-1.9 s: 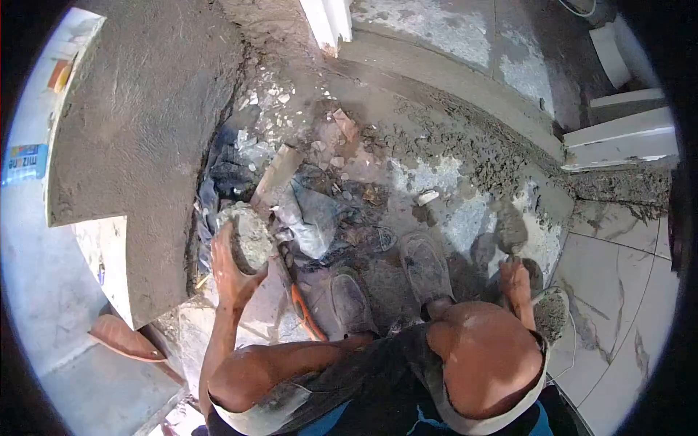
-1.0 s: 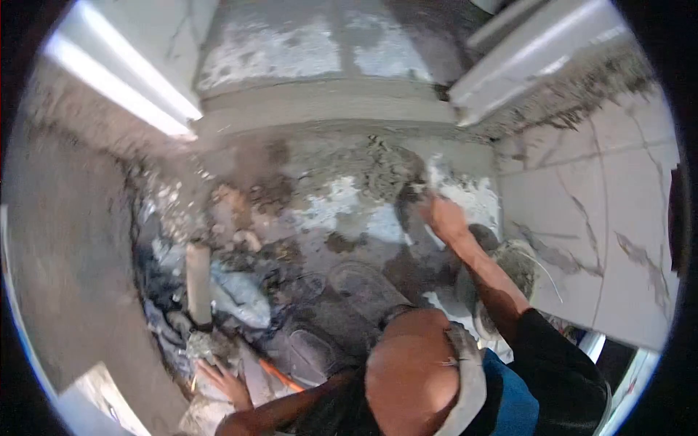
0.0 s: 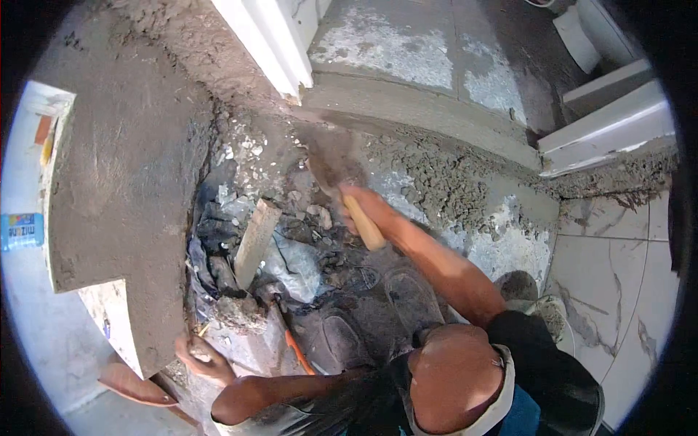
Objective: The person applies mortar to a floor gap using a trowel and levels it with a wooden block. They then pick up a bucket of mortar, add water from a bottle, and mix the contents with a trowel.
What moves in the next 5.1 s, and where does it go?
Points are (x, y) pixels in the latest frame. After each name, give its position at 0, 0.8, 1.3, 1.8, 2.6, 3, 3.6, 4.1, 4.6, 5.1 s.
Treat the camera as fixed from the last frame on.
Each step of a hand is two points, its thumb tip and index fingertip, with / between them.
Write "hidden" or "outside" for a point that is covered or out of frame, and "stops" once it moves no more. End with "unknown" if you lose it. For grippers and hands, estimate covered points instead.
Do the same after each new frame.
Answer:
wooden-handled trowel: (341, 191) (416, 184) (514, 229) (453, 217) (546, 367) (551, 344) (498, 204) (474, 180) (494, 213) (474, 230)
left hand: (198, 339)/(183, 334) (298, 236)/(307, 216) (399, 203)/(393, 184) (447, 173)/(443, 163) (412, 171)/(402, 159) (382, 183)/(371, 172) (413, 189)/(406, 172) (410, 181)/(399, 163) (426, 184)/(422, 169) (458, 193)/(460, 174)
right hand: (344, 187)/(342, 202) (421, 189)/(410, 200) (503, 249)/(513, 253) (449, 232)/(454, 230) (528, 392)/(536, 394) (521, 373)/(529, 371) (499, 221)/(504, 208) (486, 196)/(482, 184) (495, 236)/(493, 236) (473, 265)/(475, 265)

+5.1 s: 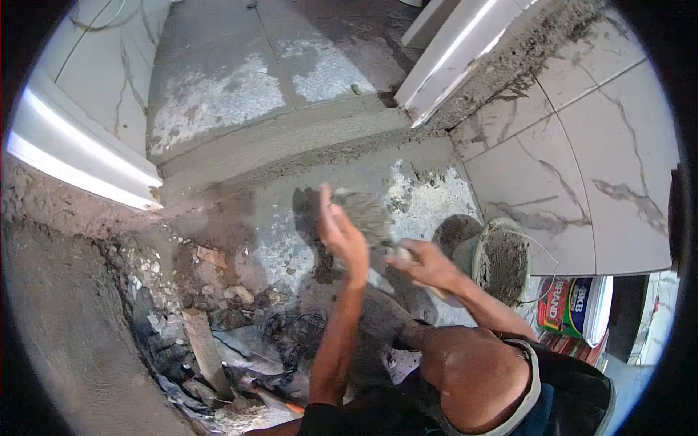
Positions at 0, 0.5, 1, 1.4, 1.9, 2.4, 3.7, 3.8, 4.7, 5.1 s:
wooden-handled trowel: (372, 227) (541, 277) (409, 206) (354, 263) (527, 274) (363, 225) (214, 209) (217, 206) (195, 219) (248, 195)
left hand: (332, 208)/(326, 187) (475, 228)/(471, 205) (303, 265)/(289, 262) (317, 253)/(300, 247) (434, 237)/(424, 211) (245, 304)/(238, 297) (226, 323)/(221, 316) (226, 322)/(221, 316) stops
right hand: (391, 259)/(395, 254) (541, 308)/(549, 307) (413, 232)/(422, 229) (365, 284)/(366, 272) (528, 315)/(527, 316) (397, 260)/(407, 237) (245, 222)/(246, 210) (246, 221)/(248, 209) (217, 229)/(225, 218) (276, 213)/(284, 193)

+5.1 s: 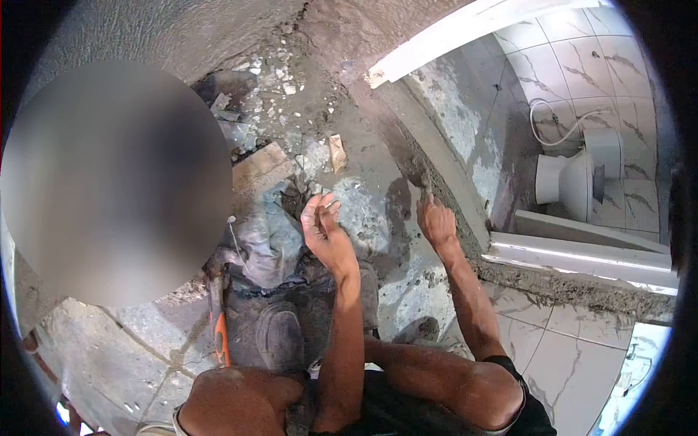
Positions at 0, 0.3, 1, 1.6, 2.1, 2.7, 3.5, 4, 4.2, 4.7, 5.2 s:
wooden-handled trowel: (417, 172) (418, 167) (450, 214) (455, 220) (453, 223) (472, 243) (482, 261) (484, 251) (476, 237) (458, 202) (480, 256)
right hand: (419, 203)/(430, 201) (422, 197)/(431, 181) (460, 240)/(466, 238) (465, 240)/(472, 237) (455, 248)/(462, 245) (482, 270)/(487, 264) (494, 283)/(498, 272) (495, 268)/(497, 265) (489, 258)/(491, 256) (476, 228)/(480, 220) (489, 271)/(491, 266)

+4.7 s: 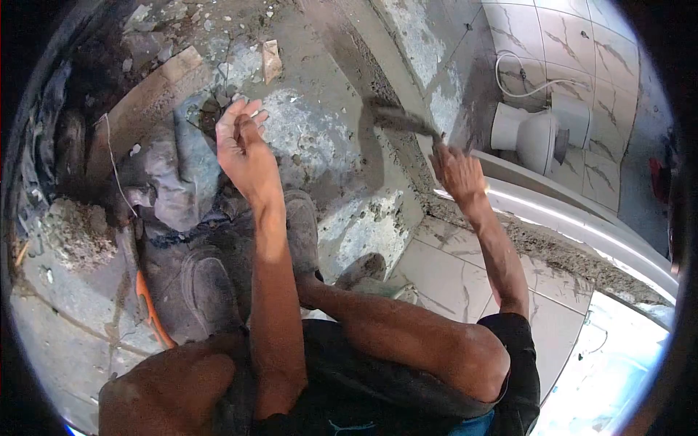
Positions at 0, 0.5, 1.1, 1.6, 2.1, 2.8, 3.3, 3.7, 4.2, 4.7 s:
wooden-handled trowel: (417, 125) (434, 191) (418, 154) (434, 189) (438, 193) (455, 340) hidden hidden hidden hidden
wooden float block: (143, 108) (143, 108) (143, 108) (143, 108) (143, 108) (143, 108) (143, 108) (143, 108) (143, 108) (292, 104)
left hand: (244, 116)/(242, 101) (245, 120)/(244, 104) (260, 121)/(257, 106) (254, 116)/(250, 104) (263, 114)/(256, 102) (301, 115)/(292, 101) (344, 109)/(314, 99) (195, 118)/(198, 111) (153, 136)/(166, 131) (255, 91)/(267, 86)
right hand: (437, 158)/(442, 150) (444, 208)/(445, 204) (434, 185)/(439, 186) (447, 212)/(452, 212) (453, 218)/(454, 217) (454, 362)/(454, 364) (421, 227)/(418, 216) (220, 127)/(205, 120) (169, 58)/(198, 68) (398, 131)/(391, 107)

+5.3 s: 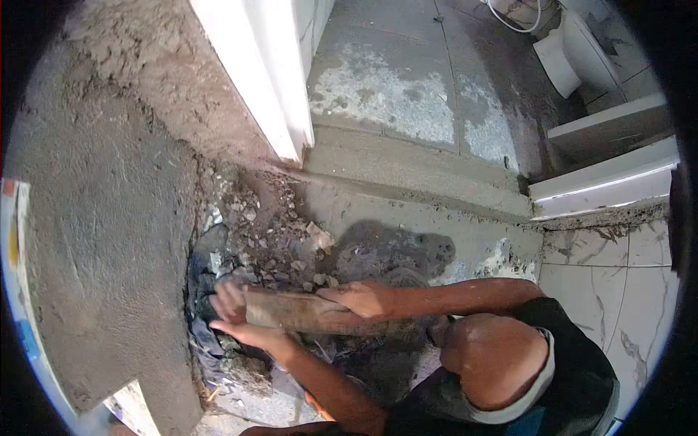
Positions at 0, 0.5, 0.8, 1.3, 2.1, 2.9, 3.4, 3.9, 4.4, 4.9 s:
wooden float block: (311, 311) (442, 119) (446, 144) (441, 154) (418, 149) (409, 146) (398, 144) (372, 136) (369, 137) (394, 142)
left hand: (211, 324)/(215, 292) (145, 227)/(134, 211) (233, 225)/(220, 199) (201, 334)/(187, 308) (207, 340)/(190, 312) (207, 346)/(195, 328) (209, 349)/(198, 330) (208, 346)/(198, 326) (210, 341)/(198, 323) (208, 357)/(193, 339)
right hand: (331, 322)/(318, 288) (459, 139)/(464, 120) (452, 155)/(454, 133) (457, 171)/(441, 146) (440, 163)/(423, 145) (434, 161)/(415, 146) (420, 156)/(400, 146) (401, 152)/(375, 134) (395, 151)/(370, 134) (419, 157)/(396, 144)

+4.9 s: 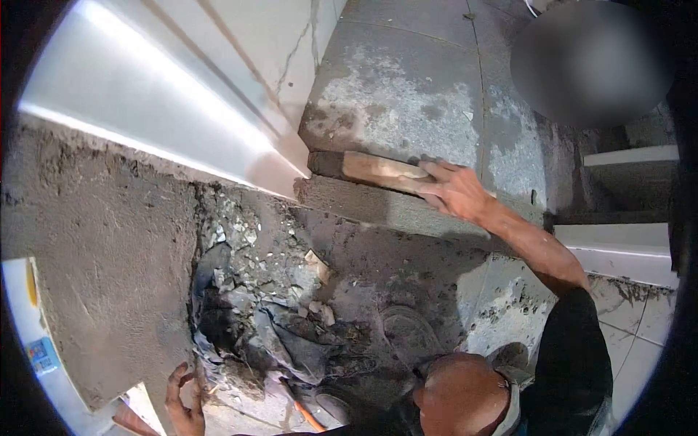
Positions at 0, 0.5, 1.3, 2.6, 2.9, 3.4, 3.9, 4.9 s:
wooden float block: (401, 177) (368, 174) (370, 173) (365, 170) (370, 172) (362, 168) (366, 171) (453, 190)
left hand: (195, 385)/(185, 368) (204, 383)/(194, 365) (205, 387)/(196, 370) (209, 386)/(202, 369) (207, 388)/(201, 372) (209, 384)/(202, 368) (212, 383)/(205, 366) (210, 388)/(204, 372)
right hand: (428, 196)/(400, 182) (405, 192)/(372, 176) (404, 187)/(375, 175) (399, 186)/(366, 178) (402, 187)/(370, 178) (393, 185)/(364, 174) (398, 189)/(368, 178) (480, 209)/(466, 201)

